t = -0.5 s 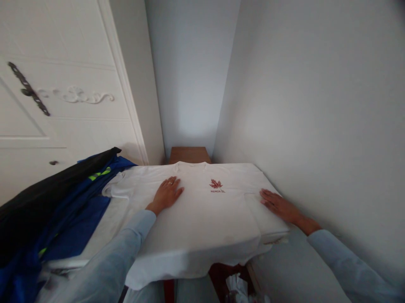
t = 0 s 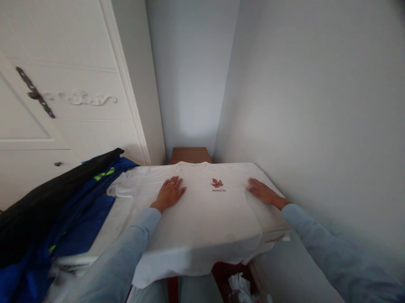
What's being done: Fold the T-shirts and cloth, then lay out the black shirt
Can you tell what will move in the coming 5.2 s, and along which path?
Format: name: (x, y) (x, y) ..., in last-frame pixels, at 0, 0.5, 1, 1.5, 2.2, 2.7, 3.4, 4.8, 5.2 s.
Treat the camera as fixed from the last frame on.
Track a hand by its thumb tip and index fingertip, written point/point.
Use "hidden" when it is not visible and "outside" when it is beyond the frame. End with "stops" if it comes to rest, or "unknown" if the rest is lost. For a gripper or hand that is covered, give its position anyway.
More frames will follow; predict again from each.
left hand: (184, 188)/(182, 180) (185, 189)/(183, 181) (149, 181)/(151, 179) (129, 181)/(126, 178) (127, 174)/(124, 168) (120, 192)/(116, 188) (140, 192)/(140, 184) (144, 177)/(139, 172) (140, 179)/(138, 174)
right hand: (249, 189)/(248, 181) (244, 185)/(246, 177) (203, 194)/(203, 186) (208, 195)/(206, 186) (216, 195)/(213, 187) (216, 195)/(213, 187) (216, 195)/(213, 187) (242, 175)/(241, 171) (250, 175)/(248, 171)

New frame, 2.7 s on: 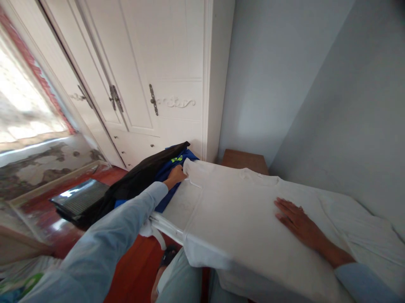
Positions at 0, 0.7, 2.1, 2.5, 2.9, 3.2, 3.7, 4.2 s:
white T-shirt with red leaf logo: (252, 222) (253, 225) (253, 222) (252, 220) (254, 224) (254, 228) (255, 230) (253, 235)
left hand: (184, 176)/(182, 171) (198, 181)/(199, 174) (202, 169)/(198, 163) (198, 170)/(197, 164) (211, 177)/(211, 169) (229, 199)/(227, 187) (207, 199)/(207, 190) (197, 230)/(199, 211)
right hand: (277, 216)/(272, 204) (276, 216)/(272, 204) (322, 205)/(321, 199) (339, 211)/(335, 204) (335, 208)/(332, 200) (288, 235)/(278, 214) outside/(374, 272) outside/(345, 294)

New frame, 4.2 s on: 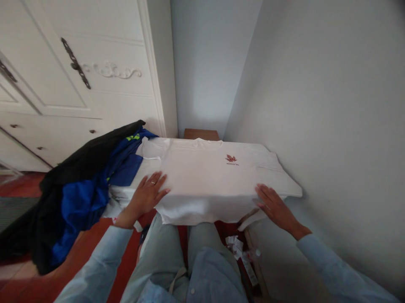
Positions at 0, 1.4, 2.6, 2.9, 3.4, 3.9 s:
left hand: (167, 189)/(166, 177) (178, 195)/(177, 178) (194, 165)/(192, 158) stops
right hand: (258, 204)/(254, 189) (226, 191)/(221, 178) (273, 160)/(274, 160) (270, 158)/(270, 155) (271, 152)/(274, 153) (268, 144)/(269, 146)

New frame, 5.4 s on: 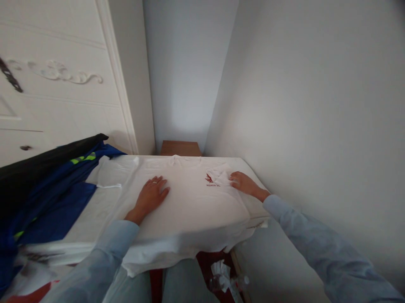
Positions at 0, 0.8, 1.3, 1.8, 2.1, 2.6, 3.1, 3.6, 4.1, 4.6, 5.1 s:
left hand: (167, 187)/(165, 181) (223, 184)/(222, 174) (222, 187)/(221, 175) (215, 178)/(212, 174) (215, 172)/(212, 177) (211, 177)/(210, 173) (211, 174)/(205, 167) (205, 178)/(204, 171) (208, 182)/(208, 174) (210, 184)/(210, 184) (210, 184)/(211, 179)
right hand: (231, 183)/(229, 181) (229, 185)/(227, 181) (234, 185)/(230, 178) (236, 185)/(231, 181) (237, 187)/(230, 179) (229, 167)/(223, 164) (225, 167)/(221, 166) (209, 170)/(205, 170) (207, 165)/(205, 166) (212, 179)/(212, 180) (214, 191)/(212, 194)

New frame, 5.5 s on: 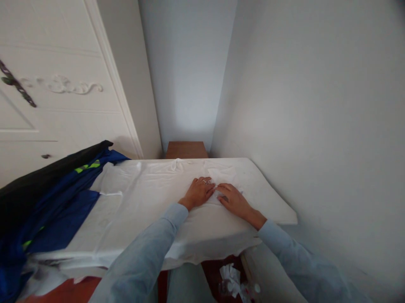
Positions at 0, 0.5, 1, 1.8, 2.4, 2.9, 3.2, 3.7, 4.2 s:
left hand: (214, 190)/(215, 186) (215, 190)/(217, 187) (215, 190)/(217, 185) (217, 194)/(218, 187) (217, 195)/(219, 188) (217, 195)/(218, 189) (237, 201)/(237, 190) (243, 214)/(241, 199) (233, 203)/(229, 189)
right hand: (220, 197)/(215, 190) (243, 191)/(239, 188) (249, 194)/(244, 192) (238, 205)/(232, 196) (234, 194)/(232, 188) (241, 181)/(235, 180) (232, 172)/(226, 170) (231, 175)/(224, 171) (221, 175)/(214, 172)

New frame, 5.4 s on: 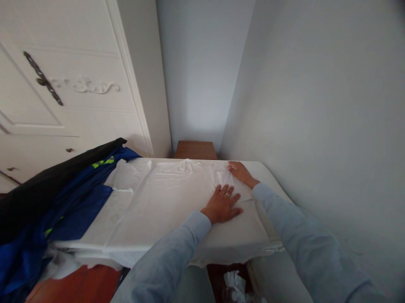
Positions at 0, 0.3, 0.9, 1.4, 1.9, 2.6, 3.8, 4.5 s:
right hand: (229, 168)/(226, 169) (220, 172)/(218, 173) (230, 162)/(226, 167) (249, 158)/(246, 160) (245, 164)/(245, 166) (241, 172)/(240, 174) (240, 173)/(238, 169) (254, 212)/(248, 203)

